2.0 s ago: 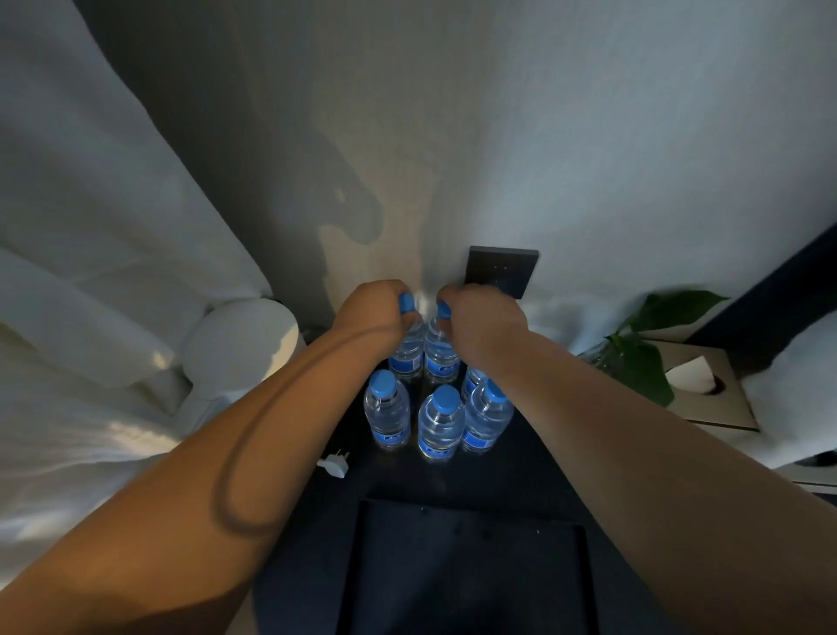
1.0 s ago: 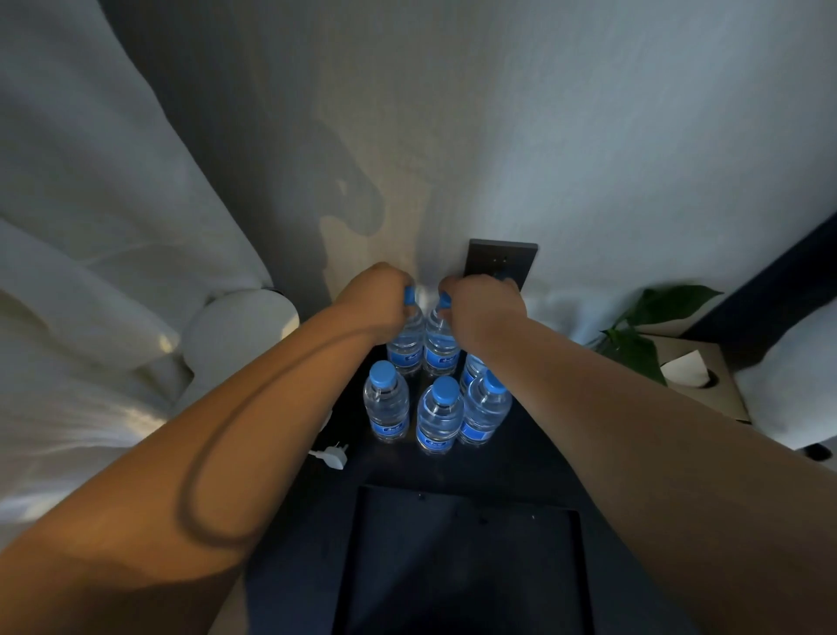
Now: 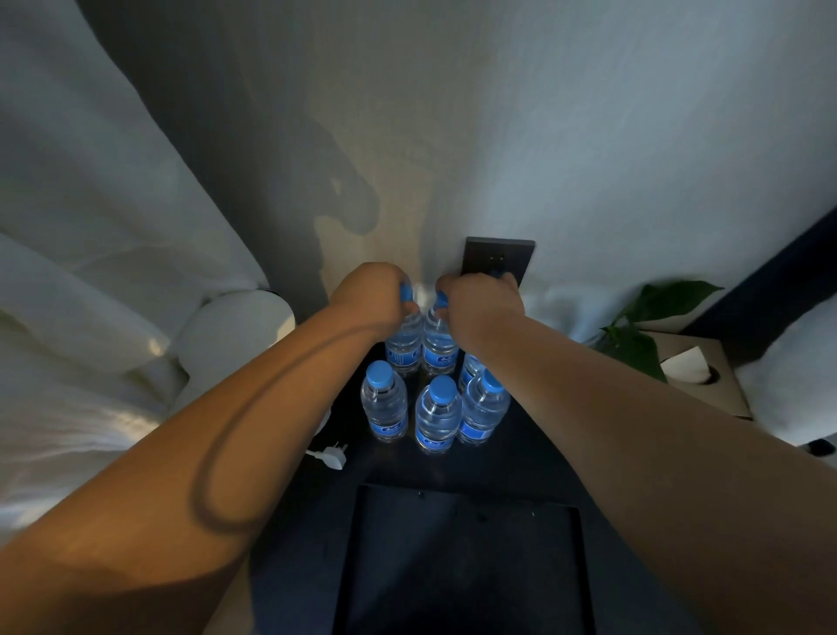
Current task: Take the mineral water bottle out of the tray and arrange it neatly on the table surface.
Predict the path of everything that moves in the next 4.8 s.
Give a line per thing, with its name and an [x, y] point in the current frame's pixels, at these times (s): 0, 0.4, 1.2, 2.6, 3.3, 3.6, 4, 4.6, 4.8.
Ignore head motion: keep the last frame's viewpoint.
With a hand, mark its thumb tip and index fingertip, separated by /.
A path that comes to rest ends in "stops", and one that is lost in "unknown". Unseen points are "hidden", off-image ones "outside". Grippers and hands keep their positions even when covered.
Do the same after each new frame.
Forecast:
right hand: [449, 308]/[447, 301] [449, 306]/[447, 301] [446, 307]/[447, 300] [438, 297]/[454, 284] [436, 301]/[454, 294] [442, 301]/[457, 296] [441, 301]/[458, 295] [437, 302]/[456, 291] [437, 301]/[460, 281]

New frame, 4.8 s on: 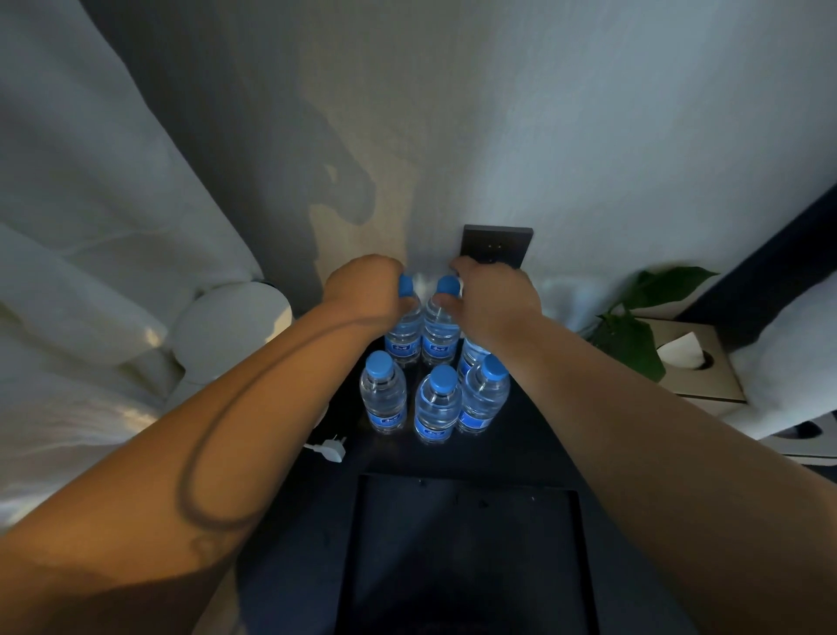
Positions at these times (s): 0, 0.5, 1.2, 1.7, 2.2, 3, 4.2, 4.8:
small water bottle with blue cap: [404, 326] [413, 344] stops
small water bottle with blue cap: [472, 352] [484, 336] [483, 327] stops
left hand: [413, 299]/[391, 295] [446, 305]/[449, 282] [444, 293]/[448, 279] stops
right hand: [435, 291]/[457, 271] [482, 317]/[497, 311] [482, 290]/[500, 290] [484, 289]/[500, 289] [484, 290]/[500, 286] [483, 296]/[502, 288] [493, 298]/[502, 292] [483, 298]/[500, 293]

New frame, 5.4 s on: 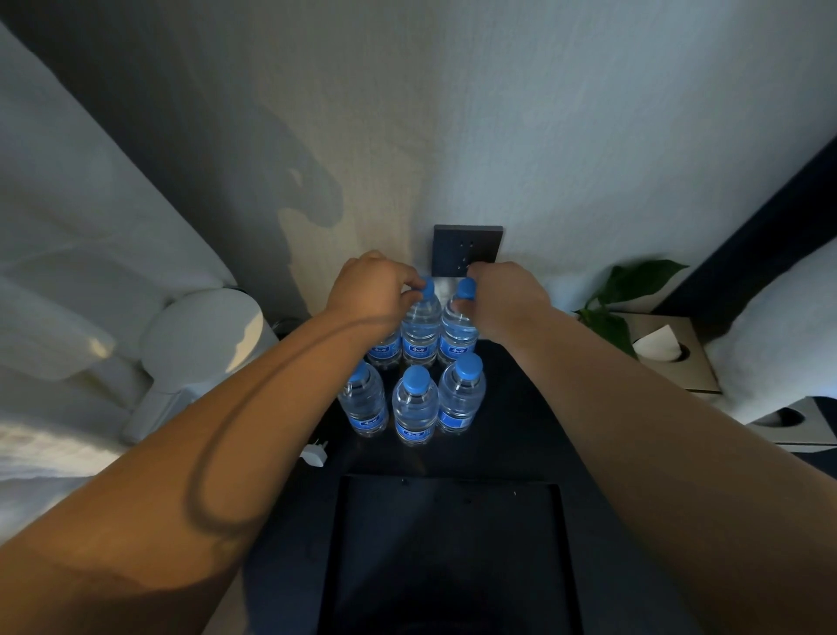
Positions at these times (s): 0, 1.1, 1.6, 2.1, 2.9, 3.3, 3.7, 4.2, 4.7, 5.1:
small water bottle with blue cap: [421, 326] [420, 300] stops
small water bottle with blue cap: [459, 325] [466, 299] stops
small water bottle with blue cap: [364, 399] [360, 405] [361, 396] [369, 378] [365, 376] [364, 378] stops
small water bottle with blue cap: [415, 405] [413, 409] [409, 395] [413, 375] [415, 370] stops
left hand: [419, 293]/[421, 281] [372, 377]/[365, 354] [359, 359]/[359, 344] [369, 341]/[371, 326] [374, 334]/[368, 320] [372, 330]/[364, 325] [373, 331]/[365, 330] [374, 329]/[365, 323] stops
right hand: [454, 298]/[473, 289] [395, 390]/[421, 372] [409, 367]/[412, 354] [423, 343]/[406, 324] [409, 335]/[421, 318] [410, 331]/[417, 309] [415, 334]/[418, 307] [414, 330]/[417, 305] [413, 332]/[421, 306] [410, 329]/[425, 309]

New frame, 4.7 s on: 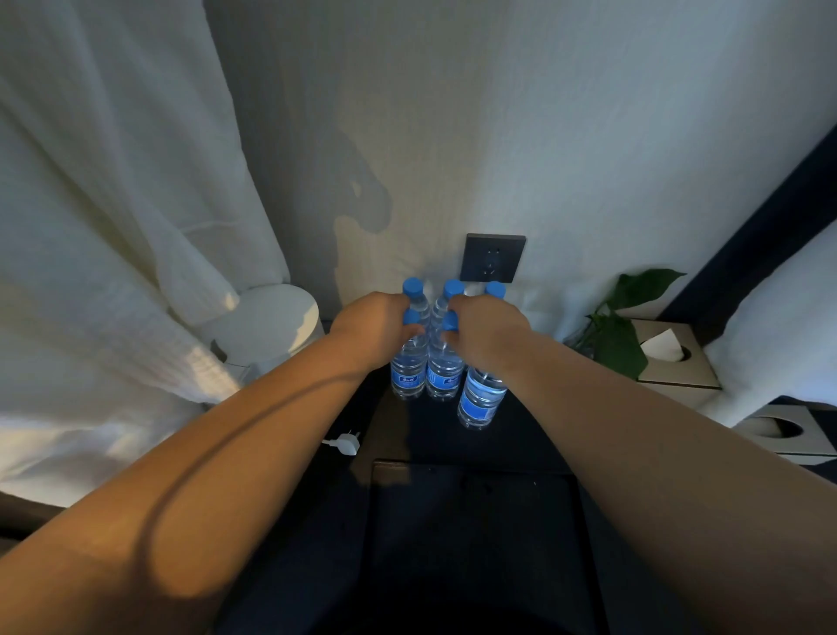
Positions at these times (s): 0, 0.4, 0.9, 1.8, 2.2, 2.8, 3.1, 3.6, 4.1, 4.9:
small water bottle with blue cap: [408, 359] [408, 358] [409, 358] [410, 359] [410, 359] [418, 383] stops
small water bottle with blue cap: [481, 394] [481, 394] [481, 394] [481, 394] [481, 394] [483, 390] [486, 390] [487, 369] [485, 362] [486, 362]
left hand: [417, 321]/[404, 317] [418, 321]/[405, 320] [418, 320]/[407, 315] [419, 322]/[408, 316] [418, 320]/[407, 314] [434, 323]/[415, 301] [446, 332]/[458, 306] [426, 340]/[451, 306] stops
right hand: [446, 326]/[452, 305] [444, 323]/[456, 308] [444, 324]/[453, 304] [453, 326]/[457, 309] [448, 325]/[458, 306] [472, 362]/[486, 333] [487, 355]/[493, 346] [489, 331]/[496, 315] [488, 324]/[502, 305] [482, 323]/[501, 308]

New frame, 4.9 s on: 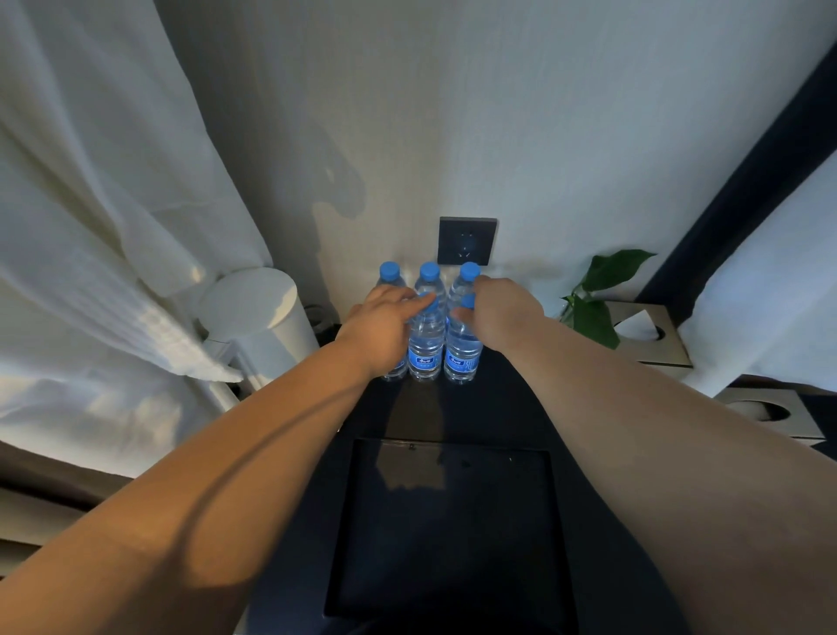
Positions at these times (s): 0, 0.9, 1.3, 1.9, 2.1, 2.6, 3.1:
left hand: [404, 322]/[425, 288] [399, 324]/[427, 286] [399, 318]/[426, 286] [408, 315]/[428, 286] [410, 317]/[428, 288] [424, 293]/[426, 271] [424, 293]/[426, 269]
right hand: [455, 304]/[475, 290] [455, 307]/[476, 288] [456, 306]/[472, 288] [457, 308]/[468, 285] [456, 309]/[466, 286] [469, 276]/[487, 273] [460, 274]/[471, 271]

